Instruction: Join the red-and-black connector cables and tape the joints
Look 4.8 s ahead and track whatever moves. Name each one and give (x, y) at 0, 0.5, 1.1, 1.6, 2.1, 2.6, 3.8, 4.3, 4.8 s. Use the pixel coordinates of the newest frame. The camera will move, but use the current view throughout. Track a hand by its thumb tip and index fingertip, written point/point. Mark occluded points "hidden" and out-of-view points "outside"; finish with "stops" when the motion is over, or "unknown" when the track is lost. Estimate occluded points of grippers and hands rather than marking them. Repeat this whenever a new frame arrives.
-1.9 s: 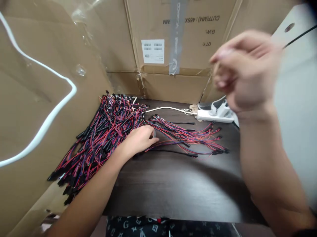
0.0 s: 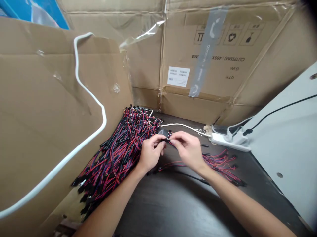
roll of black tape: (162, 137) (167, 144) (168, 149) (166, 148) (167, 149) (161, 142) (172, 154) (172, 152) (168, 143)
left hand: (166, 142)/(167, 139) (169, 146)/(171, 145) (171, 152)/(174, 147) (171, 150)/(170, 147) (170, 150)/(166, 160) (165, 143)/(160, 152) (172, 161)/(177, 154) (173, 160)/(176, 153) (169, 154)/(170, 153)
right hand: (172, 140)/(170, 142) (170, 151)/(168, 136) (175, 151)/(175, 151) (174, 150)/(173, 152) (173, 151)/(174, 156) (179, 162)/(174, 170) unknown

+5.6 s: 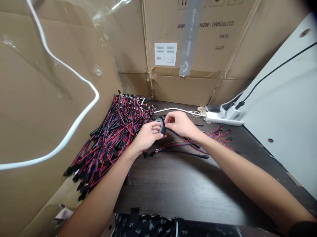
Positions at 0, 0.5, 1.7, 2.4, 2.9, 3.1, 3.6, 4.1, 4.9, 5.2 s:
left hand: (165, 137)/(166, 127) (164, 136)/(167, 127) (159, 131)/(162, 123) (162, 132)/(165, 124) (160, 129)/(165, 124) (159, 129)/(164, 126) (160, 128)/(162, 126) (161, 131)/(167, 129) (162, 131)/(161, 136) (161, 129)/(160, 138)
right hand: (168, 125)/(166, 125) (170, 126)/(165, 125) (170, 122)/(168, 124) (167, 125)/(167, 127) (166, 127)/(166, 130) (166, 128)/(165, 132) (165, 130)/(166, 125) (166, 129)/(163, 131) (165, 129)/(166, 134) (165, 131)/(165, 135)

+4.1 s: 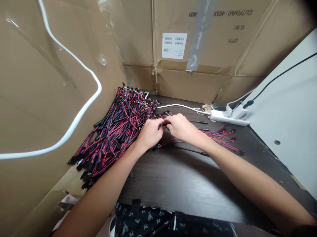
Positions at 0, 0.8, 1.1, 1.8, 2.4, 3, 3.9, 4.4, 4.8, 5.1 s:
roll of black tape: (161, 124) (162, 123) (161, 125) (162, 127) (157, 123) (160, 123) (149, 123) (149, 124) (151, 126) (151, 127)
left hand: (165, 126)/(170, 125) (165, 126)/(164, 131) (165, 124)/(163, 133) (164, 128)/(164, 135) (160, 122)/(155, 131) (162, 125)/(162, 128) (151, 115)/(149, 118) (153, 116)/(151, 120) (154, 117)/(152, 121) (155, 119)/(153, 122)
right hand: (169, 125)/(166, 127) (169, 125)/(169, 130) (169, 126)/(168, 131) (170, 129)/(168, 133) (168, 127)/(167, 130) (155, 158)/(141, 168) (128, 198)/(123, 212) (124, 210)/(114, 209) (121, 213)/(113, 211) (113, 211)/(117, 209)

